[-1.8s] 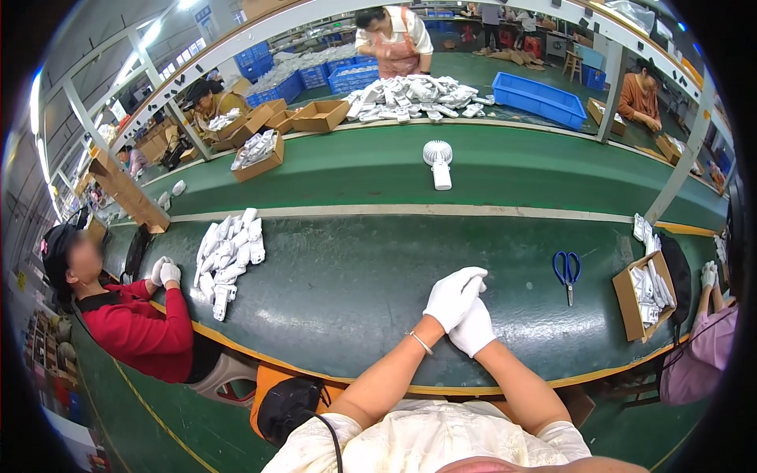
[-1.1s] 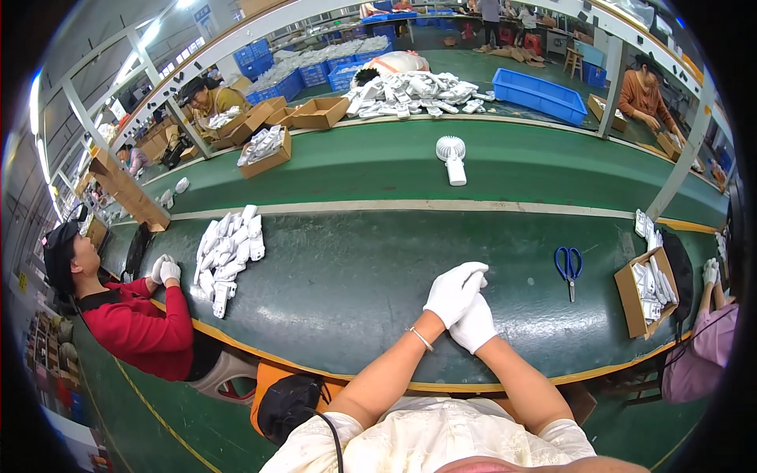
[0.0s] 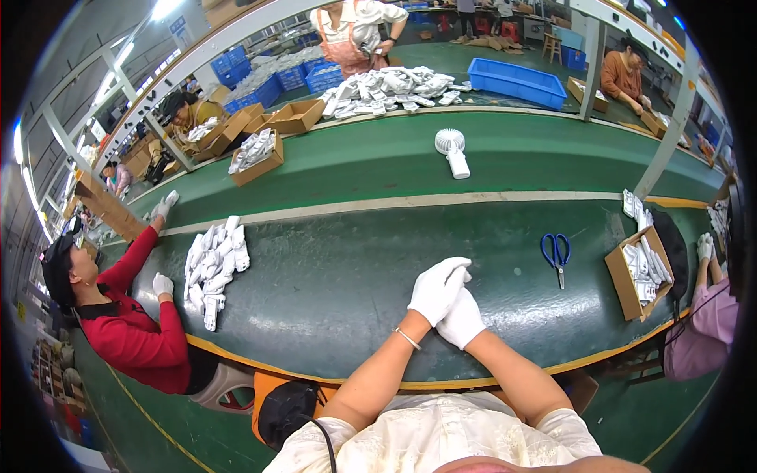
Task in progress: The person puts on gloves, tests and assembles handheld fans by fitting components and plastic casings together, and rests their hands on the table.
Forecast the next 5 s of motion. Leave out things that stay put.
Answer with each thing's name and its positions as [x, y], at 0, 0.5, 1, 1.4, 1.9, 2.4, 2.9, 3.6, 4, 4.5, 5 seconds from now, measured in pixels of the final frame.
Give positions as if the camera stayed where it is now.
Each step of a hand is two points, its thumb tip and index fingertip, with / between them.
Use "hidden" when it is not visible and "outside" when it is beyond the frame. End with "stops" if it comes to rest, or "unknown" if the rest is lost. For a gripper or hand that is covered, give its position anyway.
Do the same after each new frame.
left hand: [460, 271]/[466, 262] [453, 270]/[459, 261] [446, 269]/[453, 261] [447, 265]/[453, 259] [447, 267]/[454, 260] [528, 321]/[529, 311] [554, 313]/[556, 309] [543, 275]/[544, 270] [540, 275]/[541, 272] [536, 273]/[539, 268] [539, 278]/[541, 274]
right hand: [431, 306]/[429, 294] [425, 307]/[422, 298] [419, 307]/[418, 299] [419, 304]/[419, 297] [419, 305]/[419, 298] [412, 302]/[409, 297] [392, 332]/[396, 323] [390, 333]/[393, 319] [393, 323]/[398, 319] [388, 327]/[393, 317] [387, 327]/[393, 318]

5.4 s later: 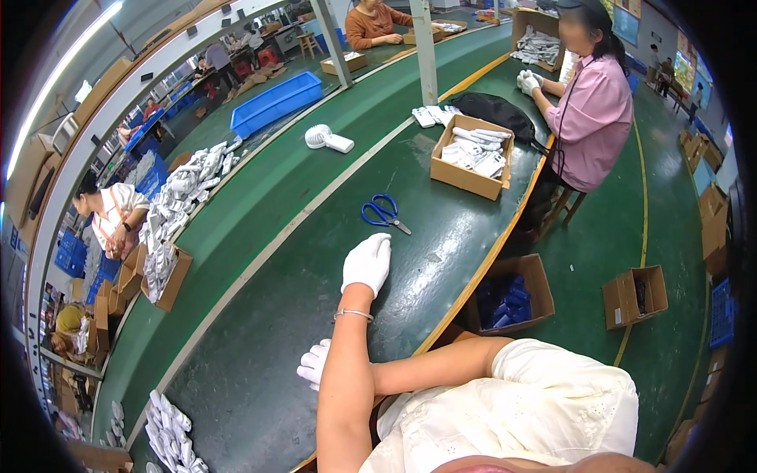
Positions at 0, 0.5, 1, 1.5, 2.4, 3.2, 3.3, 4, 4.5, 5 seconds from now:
cardboard box of white plastic casings: [166, 276] [166, 276] [166, 276] [166, 276] [166, 276] [166, 276] [166, 276] [197, 236] [208, 222] [214, 218]
right hand: [314, 384]/[306, 372] [315, 385]/[301, 371] [315, 383]/[305, 371] [312, 381]/[305, 371] [314, 380]/[312, 374] [334, 385]/[332, 378] [333, 379]/[337, 376] [209, 251]/[199, 236] [210, 237]/[213, 224] [221, 231]/[232, 221]

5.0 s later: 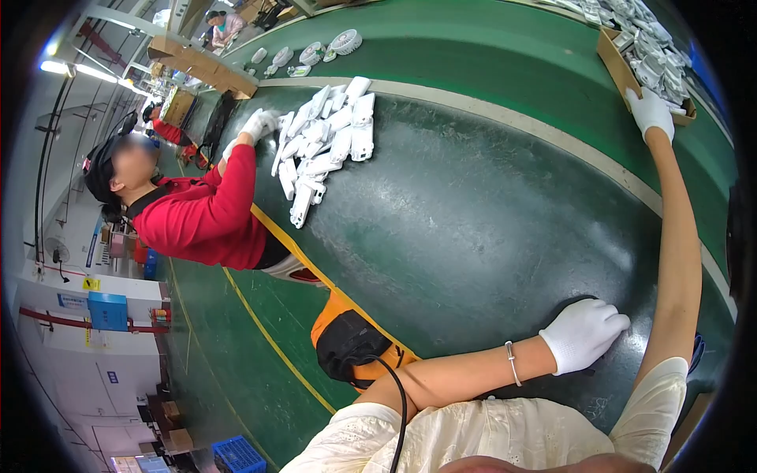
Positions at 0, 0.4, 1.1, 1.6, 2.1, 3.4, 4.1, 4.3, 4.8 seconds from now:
cardboard box of white plastic casings: [643, 79] [651, 85] [665, 94] [677, 113] [696, 168] [707, 237] stops
right hand: [628, 89]/[641, 97] [642, 105]/[655, 113] [660, 116]/[669, 119] [679, 139]/[685, 147] [699, 204]/[704, 205] [620, 369]/[624, 358] [619, 370]/[625, 356] [621, 368]/[628, 353] [625, 366]/[636, 348]

